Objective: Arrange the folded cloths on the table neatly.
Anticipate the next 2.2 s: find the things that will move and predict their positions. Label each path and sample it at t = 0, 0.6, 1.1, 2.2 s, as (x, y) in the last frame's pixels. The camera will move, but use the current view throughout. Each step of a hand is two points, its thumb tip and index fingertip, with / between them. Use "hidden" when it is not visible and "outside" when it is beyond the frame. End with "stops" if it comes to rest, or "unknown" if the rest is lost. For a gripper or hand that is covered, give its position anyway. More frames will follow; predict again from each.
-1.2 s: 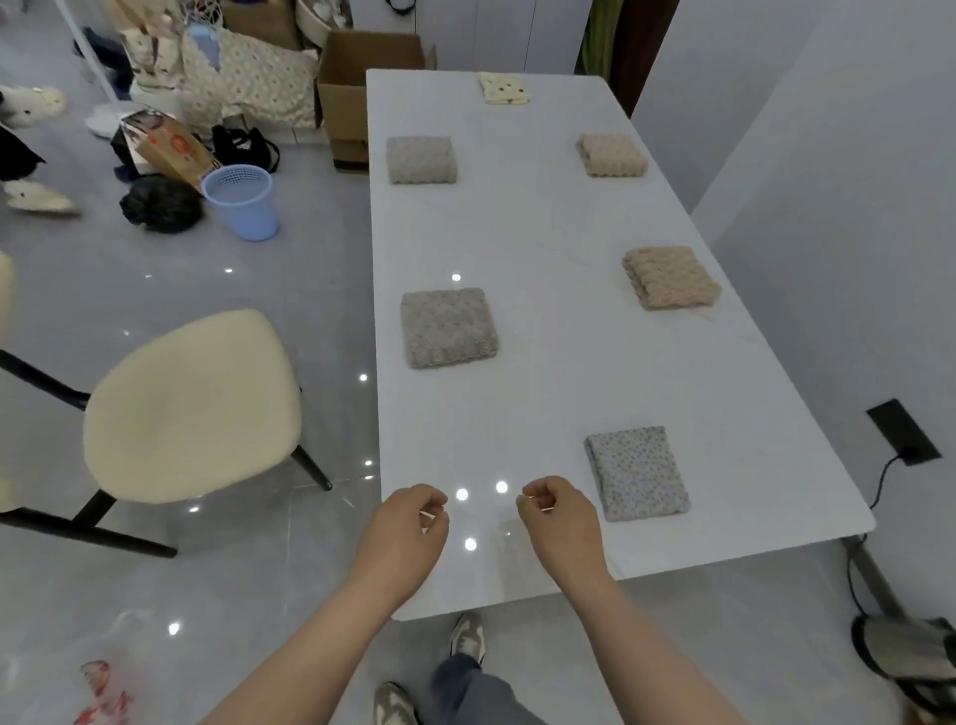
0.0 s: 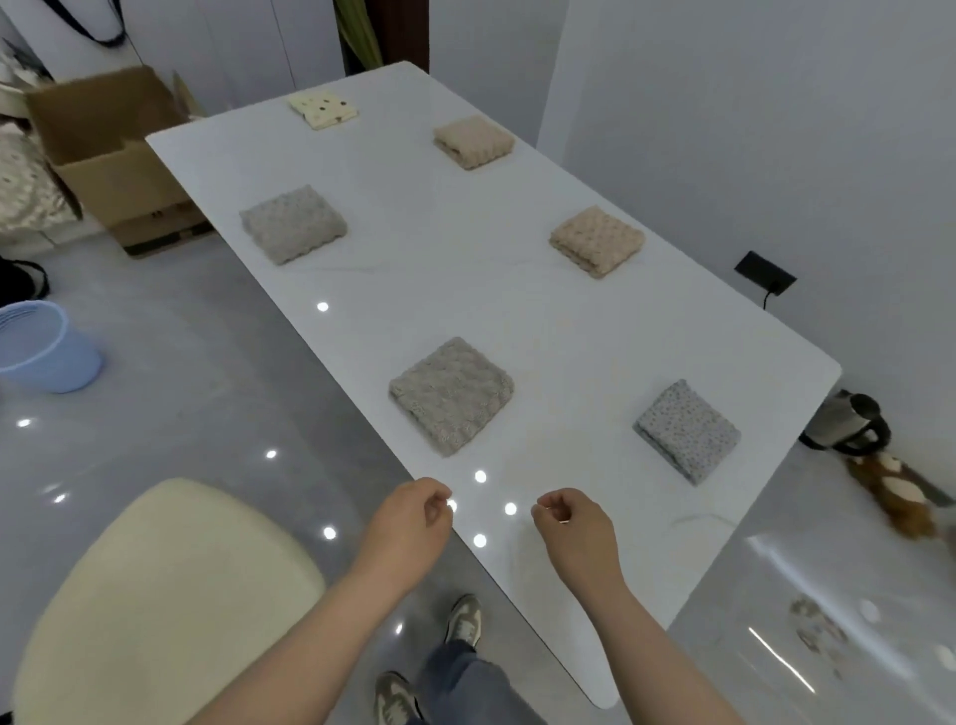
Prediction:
gray-taupe textured folded cloth: (451, 393) (451, 393) (454, 393) (444, 373)
left hand: (441, 501)/(451, 490) (421, 394)/(425, 385) (417, 368)/(410, 364) (405, 347)/(399, 352)
right hand: (540, 504)/(536, 502) (508, 421)/(508, 423) (483, 398)/(496, 404) (467, 377)/(480, 382)

